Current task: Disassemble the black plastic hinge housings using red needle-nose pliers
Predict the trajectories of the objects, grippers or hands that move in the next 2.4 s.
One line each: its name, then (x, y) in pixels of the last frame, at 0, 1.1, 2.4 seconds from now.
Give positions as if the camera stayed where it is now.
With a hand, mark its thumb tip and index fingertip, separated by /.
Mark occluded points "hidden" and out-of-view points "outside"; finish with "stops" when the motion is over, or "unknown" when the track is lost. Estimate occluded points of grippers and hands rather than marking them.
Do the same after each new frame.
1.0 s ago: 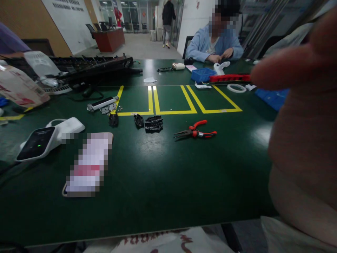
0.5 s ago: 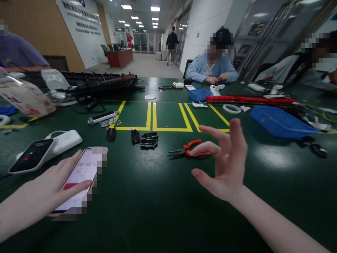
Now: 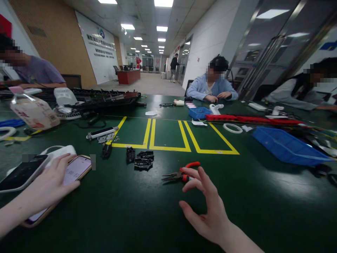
smartphone in beige case: (61, 187) (55, 165) (60, 159)
red needle-nose pliers: (182, 175) (183, 176) (165, 167)
black plastic hinge housing: (143, 164) (143, 164) (131, 182)
left hand: (78, 176)/(76, 156) (79, 153)/(76, 141) (125, 187)/(131, 172)
right hand: (187, 198)/(202, 168) (186, 181)/(183, 163) (164, 173)/(162, 158)

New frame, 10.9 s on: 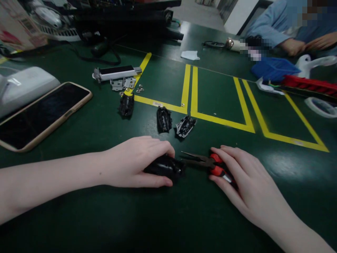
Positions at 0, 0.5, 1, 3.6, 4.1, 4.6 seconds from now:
red needle-nose pliers: (214, 164) (214, 175) (214, 178) (207, 179) stops
black plastic hinge housing: (164, 167) (161, 168) (160, 169) (158, 172) stops
right hand: (213, 175)/(212, 150) (210, 186)/(212, 160) (210, 190)/(211, 161) (203, 193)/(204, 168) (204, 192)/(205, 168) (206, 191)/(207, 169)

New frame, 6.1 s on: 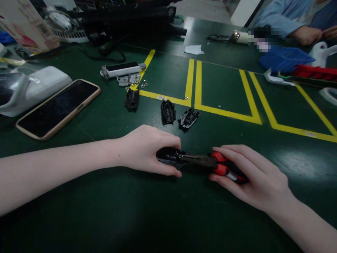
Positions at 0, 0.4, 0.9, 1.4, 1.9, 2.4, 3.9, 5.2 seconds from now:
left hand: (179, 175)/(175, 155) (179, 176)/(178, 155) (179, 177)/(177, 156) (178, 181)/(180, 160) (178, 180)/(180, 159) (181, 177)/(179, 156) (182, 176)/(179, 157) (179, 181)/(181, 159)
right hand: (212, 175)/(212, 152) (212, 177)/(214, 153) (214, 177)/(216, 155) (215, 179)/(218, 155) (215, 180)/(218, 155) (217, 177)/(221, 155) (213, 168)/(221, 156) (222, 168)/(219, 163)

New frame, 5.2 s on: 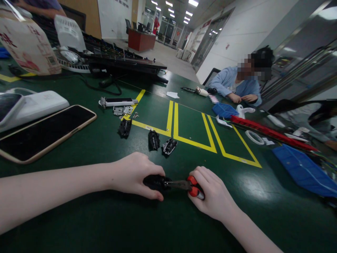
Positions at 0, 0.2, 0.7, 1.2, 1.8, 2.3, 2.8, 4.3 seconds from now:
red needle-nose pliers: (191, 186) (191, 188) (191, 189) (194, 185) (188, 190) (188, 192) (187, 196) (186, 193)
black plastic hinge housing: (156, 183) (155, 186) (155, 183) (163, 172) (157, 181) (155, 184) (153, 191) (153, 189)
left hand: (161, 200)/(162, 181) (159, 205)/(161, 185) (157, 204)/(170, 179) (161, 187)/(171, 156) (163, 206)/(172, 161) (159, 210)/(170, 170) (157, 217)/(160, 182) (156, 215)/(160, 182)
right hand: (192, 187)/(190, 183) (192, 188)/(190, 182) (192, 188)/(189, 182) (194, 186)/(192, 182) (190, 192)/(186, 186) (188, 192)/(185, 186) (187, 193)/(184, 186) (178, 203)/(183, 184)

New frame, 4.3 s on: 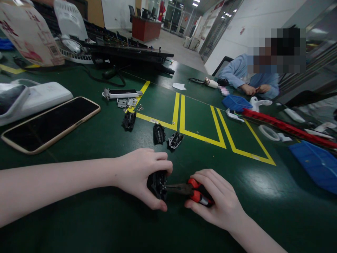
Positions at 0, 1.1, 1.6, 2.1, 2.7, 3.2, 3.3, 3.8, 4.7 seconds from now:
red needle-nose pliers: (193, 190) (198, 186) (198, 183) stops
black plastic hinge housing: (158, 184) (160, 181) (159, 177) stops
left hand: (161, 210)/(165, 177) (165, 198)/(166, 174) (167, 196)/(165, 174) stops
right hand: (184, 199)/(190, 180) (208, 183)/(197, 177) (206, 179)/(196, 176) (205, 178)/(196, 175) (204, 179)/(196, 175) (205, 177)/(197, 173) (204, 176)/(196, 173) (202, 179)/(196, 172) (204, 181)/(196, 174)

